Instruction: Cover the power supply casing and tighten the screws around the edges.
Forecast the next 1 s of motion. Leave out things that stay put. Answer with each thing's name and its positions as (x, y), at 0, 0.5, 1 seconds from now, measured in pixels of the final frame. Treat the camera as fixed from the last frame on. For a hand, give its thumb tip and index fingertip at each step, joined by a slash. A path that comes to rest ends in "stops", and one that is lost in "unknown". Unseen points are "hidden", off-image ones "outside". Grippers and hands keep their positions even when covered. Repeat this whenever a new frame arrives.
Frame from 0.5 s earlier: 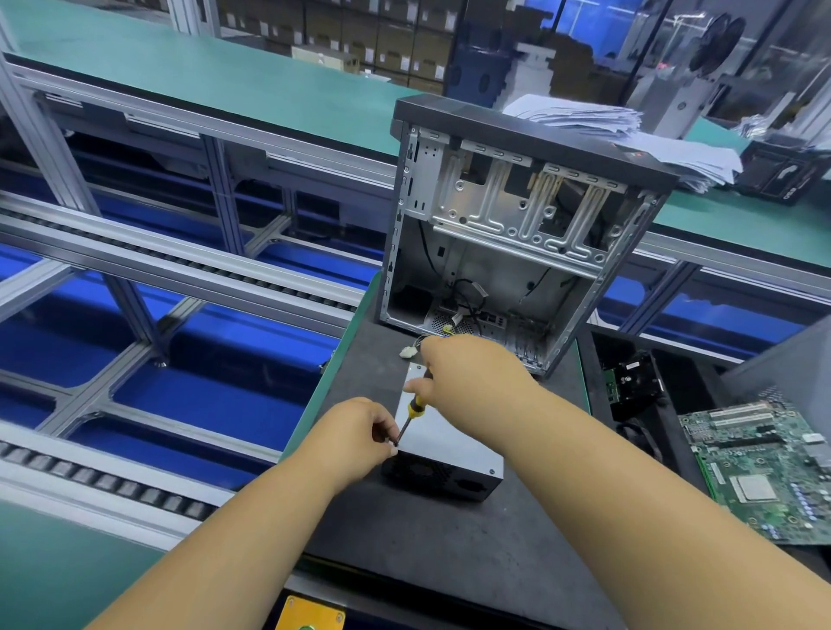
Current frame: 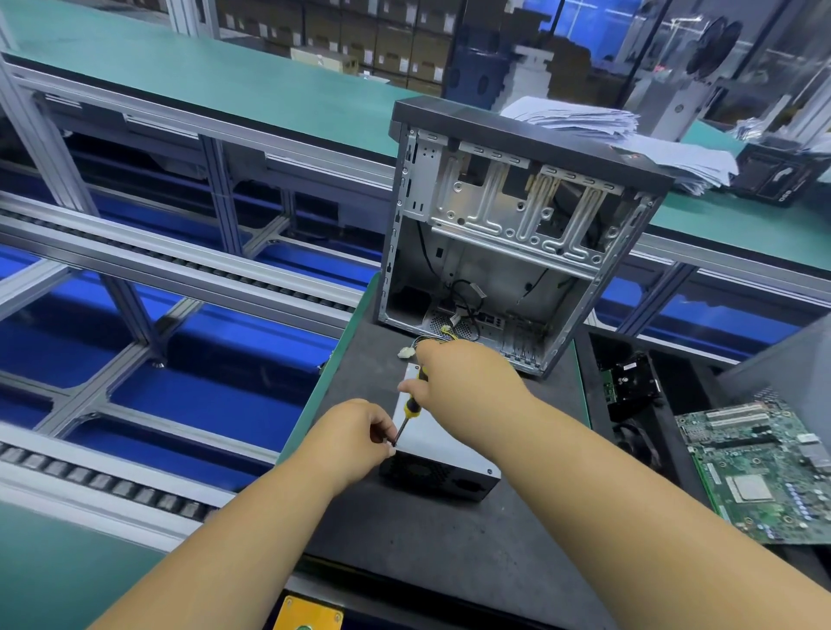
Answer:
right hand: (401, 377)/(429, 374) (396, 377)/(422, 375) (413, 364)/(435, 382)

